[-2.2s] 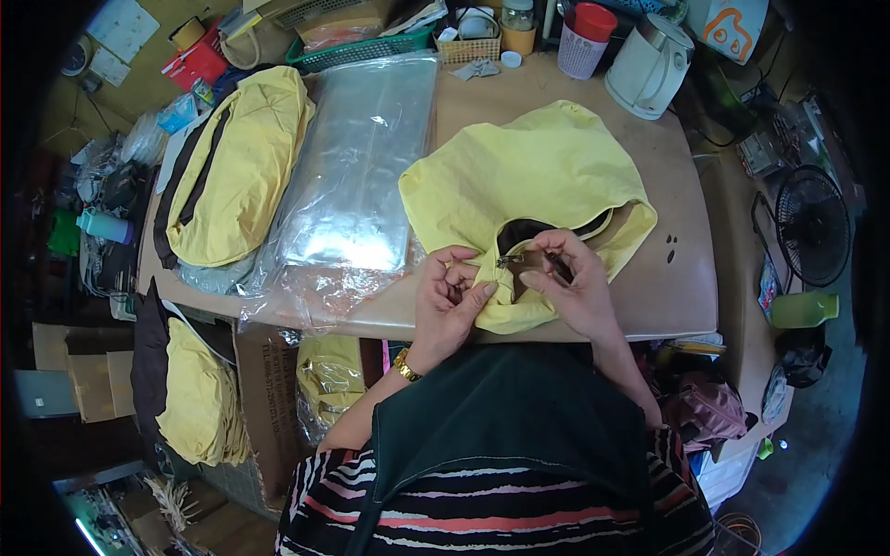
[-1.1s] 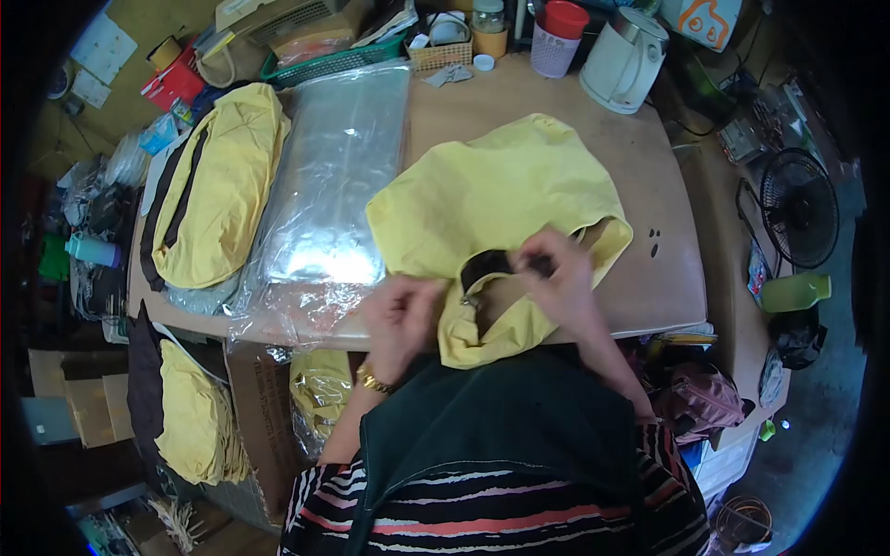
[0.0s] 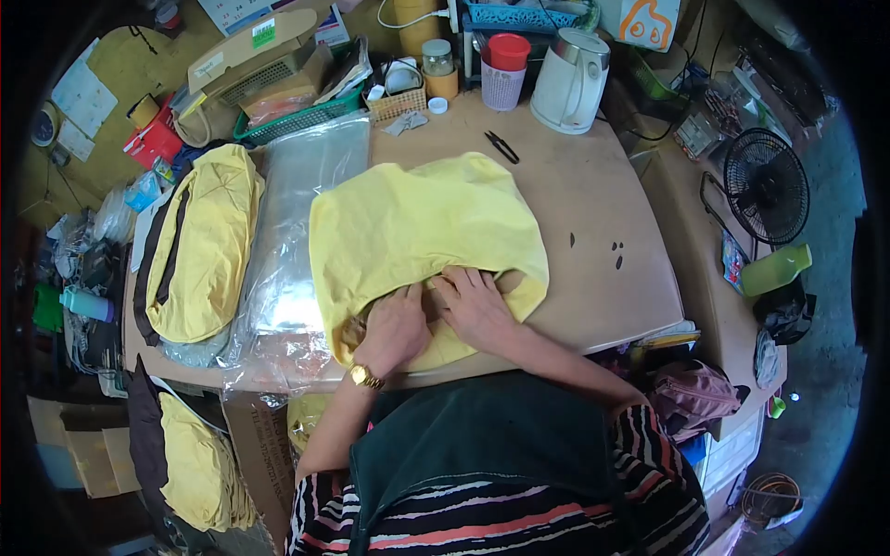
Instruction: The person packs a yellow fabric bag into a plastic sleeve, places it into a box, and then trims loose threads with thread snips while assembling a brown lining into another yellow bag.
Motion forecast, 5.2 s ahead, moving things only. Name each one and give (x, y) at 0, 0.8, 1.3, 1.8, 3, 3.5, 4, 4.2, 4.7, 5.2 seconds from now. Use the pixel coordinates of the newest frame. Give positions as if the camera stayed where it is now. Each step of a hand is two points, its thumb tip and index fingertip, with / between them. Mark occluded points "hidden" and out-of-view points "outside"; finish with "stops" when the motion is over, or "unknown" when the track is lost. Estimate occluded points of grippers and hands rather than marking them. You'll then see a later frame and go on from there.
yellow fabric bag with brown lining: (424, 239) (421, 227) (422, 231) (430, 234) (414, 235) (410, 242) (411, 251) (422, 247) (421, 257) (426, 254)
left hand: (413, 307)/(412, 286) (446, 252)/(441, 248) (447, 307)/(452, 272) (600, 528)/(676, 442) (630, 521)/(674, 453) (431, 419)/(447, 392) (363, 351)/(354, 342) (382, 338)/(373, 318) (365, 347)/(365, 346) (387, 348)/(387, 346)
right hand: (448, 312)/(441, 280) (444, 327)/(431, 311) (456, 314)/(445, 295) (454, 307)/(446, 296) (452, 308)/(443, 296) (462, 310)/(446, 294) (403, 329)/(404, 314) (403, 337)/(406, 311) (423, 329)/(419, 330) (401, 344)/(409, 341)

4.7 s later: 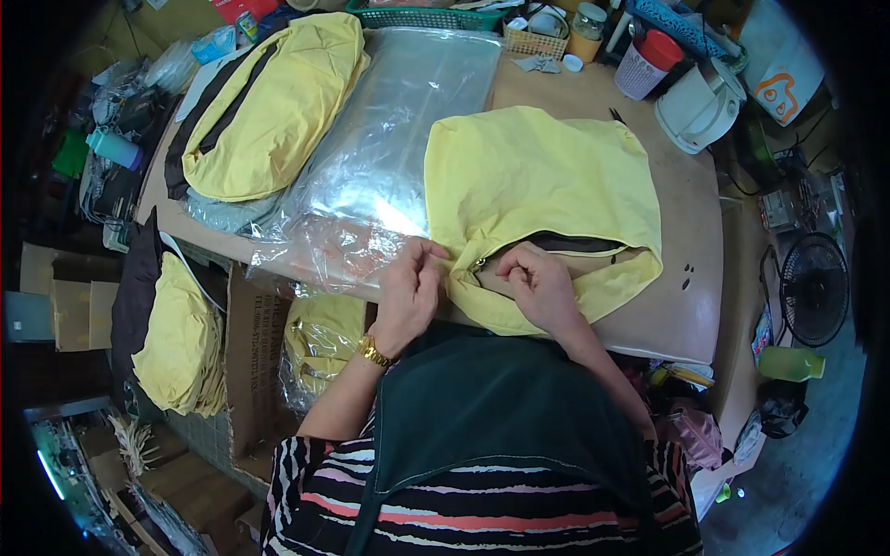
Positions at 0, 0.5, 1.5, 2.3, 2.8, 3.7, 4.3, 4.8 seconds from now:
yellow fabric bag with brown lining: (542, 195) (542, 194) (545, 197) (551, 188) (556, 196) (571, 175) (576, 193) (551, 197)
black thread snips: (616, 115) (616, 115) (616, 115) (528, 256) (512, 254) (562, 98) stops
left hand: (446, 264)/(444, 264) (464, 274)/(462, 272) (477, 265)/(474, 260) (480, 250)/(474, 244) (479, 268)/(471, 267) (501, 255)/(485, 261) (494, 269)/(480, 280) (417, 258)/(401, 272)
right hand: (513, 268)/(507, 267) (480, 275)/(486, 275) (587, 167)/(584, 164) (530, 268)/(541, 241) (530, 249)/(544, 233) (509, 256)/(517, 248) (520, 271)/(517, 266) (648, 246)/(650, 250)

